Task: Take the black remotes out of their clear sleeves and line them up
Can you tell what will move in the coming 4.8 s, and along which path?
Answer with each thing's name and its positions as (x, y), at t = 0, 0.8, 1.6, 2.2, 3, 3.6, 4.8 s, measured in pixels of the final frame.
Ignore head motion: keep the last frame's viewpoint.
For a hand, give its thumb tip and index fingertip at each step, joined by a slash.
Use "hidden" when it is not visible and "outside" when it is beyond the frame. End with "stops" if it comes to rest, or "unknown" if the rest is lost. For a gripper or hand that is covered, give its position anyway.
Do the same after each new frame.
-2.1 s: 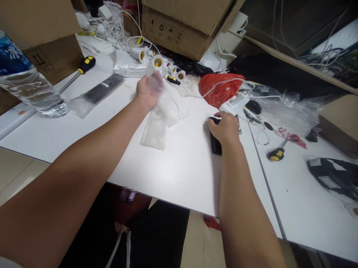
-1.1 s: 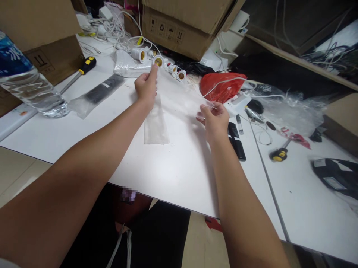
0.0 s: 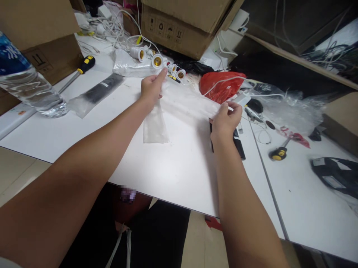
clear plastic sleeve: (187, 103) (185, 102) (188, 107) (190, 101) (161, 112) (158, 120) (154, 119)
left hand: (165, 68)/(160, 81) (165, 64)/(160, 81) (172, 70)/(165, 83) (166, 73)/(162, 74) (141, 84)/(140, 76) (170, 97)/(166, 89) (167, 101)/(160, 90)
right hand: (226, 101)/(225, 105) (211, 102)/(214, 108) (223, 99)/(221, 109) (211, 106)/(214, 109) (166, 131)/(168, 128) (175, 118)/(174, 122) (156, 122)/(151, 123)

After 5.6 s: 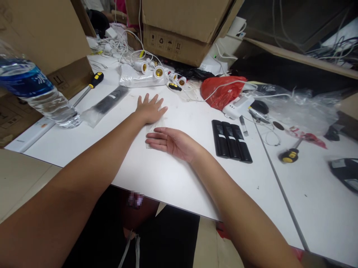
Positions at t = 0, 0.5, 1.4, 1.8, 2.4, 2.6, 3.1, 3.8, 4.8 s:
clear plastic sleeve: (105, 106) (105, 106) (125, 111) (135, 113) (177, 120) (178, 123) (180, 127) (182, 128) (179, 124)
black remote control: (111, 100) (111, 100) (128, 100) (137, 100) (174, 113) (175, 115) (177, 119) (180, 121) (180, 124)
left hand: (168, 108)/(163, 99) (164, 103)/(159, 94) (139, 104)/(128, 93) (149, 82)/(150, 82) (165, 81)/(166, 93) (165, 83)/(167, 95) (166, 84)/(168, 96) (171, 88)/(178, 96) (170, 79)/(171, 95)
right hand: (159, 129)/(155, 131) (159, 129)/(155, 132) (178, 118)/(173, 120) (186, 110)/(180, 116) (177, 124)/(178, 123) (178, 125)/(177, 124) (178, 124)/(176, 127) (177, 128)/(175, 130) (176, 130)/(174, 132)

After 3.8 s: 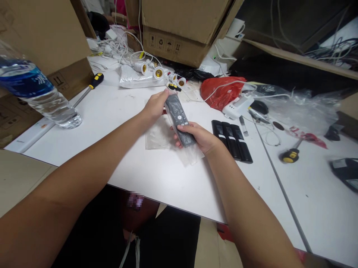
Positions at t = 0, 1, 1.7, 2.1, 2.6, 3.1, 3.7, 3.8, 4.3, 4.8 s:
clear plastic sleeve: (181, 127) (179, 123) (175, 118) (176, 116) (178, 114) (172, 108) (170, 107) (169, 105) (143, 90) (144, 91)
black remote control: (180, 121) (179, 123) (181, 124) (180, 125) (182, 125) (181, 125) (181, 125) (180, 124) (186, 125) (203, 112)
left hand: (170, 88)/(177, 96) (169, 79)/(171, 95) (175, 86)/(171, 101) (172, 88)/(171, 99) (175, 92)/(173, 102) (165, 80)/(167, 93) (167, 80)/(168, 95) (164, 79)/(167, 94) (133, 75)/(139, 81) (132, 83)/(138, 80)
right hand: (176, 127)/(175, 130) (175, 130)/(174, 131) (176, 127)/(173, 129) (175, 127)/(174, 129) (176, 124)/(175, 126) (176, 128)/(172, 129) (176, 126)/(174, 126) (176, 126)/(173, 126) (182, 131)/(178, 125) (196, 121)/(209, 104)

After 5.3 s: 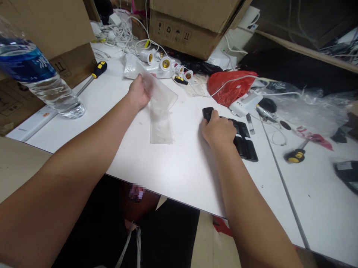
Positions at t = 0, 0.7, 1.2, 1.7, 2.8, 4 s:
clear plastic sleeve: (154, 87) (156, 90) (157, 95) (159, 95) (163, 100) (186, 107)
black remote control: (209, 118) (213, 123) (217, 128) (215, 132) stops
left hand: (139, 73)/(150, 72) (140, 74)/(151, 73) (142, 74)/(154, 72) (144, 75)/(155, 73) (146, 76)/(156, 75) (166, 73)/(162, 89)
right hand: (205, 121)/(213, 116) (210, 121)/(217, 118) (203, 124)/(204, 115) (210, 117)/(209, 110) (173, 117)/(179, 114) (220, 107)/(220, 112)

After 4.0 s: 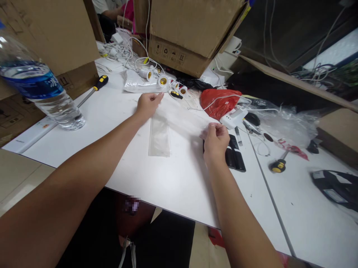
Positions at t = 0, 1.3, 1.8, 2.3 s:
left hand: (163, 91)/(160, 104) (148, 96)/(143, 101) (151, 97)/(145, 101) unknown
right hand: (211, 123)/(212, 126) (205, 125)/(205, 128) stops

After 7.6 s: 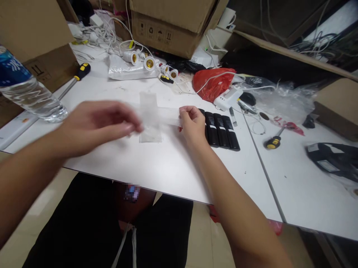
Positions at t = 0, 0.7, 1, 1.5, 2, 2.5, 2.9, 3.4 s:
clear plastic sleeve: (159, 116) (174, 111) (173, 110) (173, 109) (174, 109) (174, 106) (175, 107) (174, 110)
left hand: (153, 125)/(156, 116) (175, 121)/(188, 99) (169, 112)/(179, 102) (171, 114)/(179, 103) (172, 112)/(179, 102) (174, 113)/(179, 104) (176, 112)/(178, 106) (177, 111)/(178, 106)
right hand: (182, 110)/(181, 111) (188, 108)/(189, 108) (191, 105)/(191, 106) (184, 108)/(188, 109) (184, 108)/(189, 106) (175, 108)/(173, 107) (173, 110)/(173, 117) (171, 113)/(171, 115)

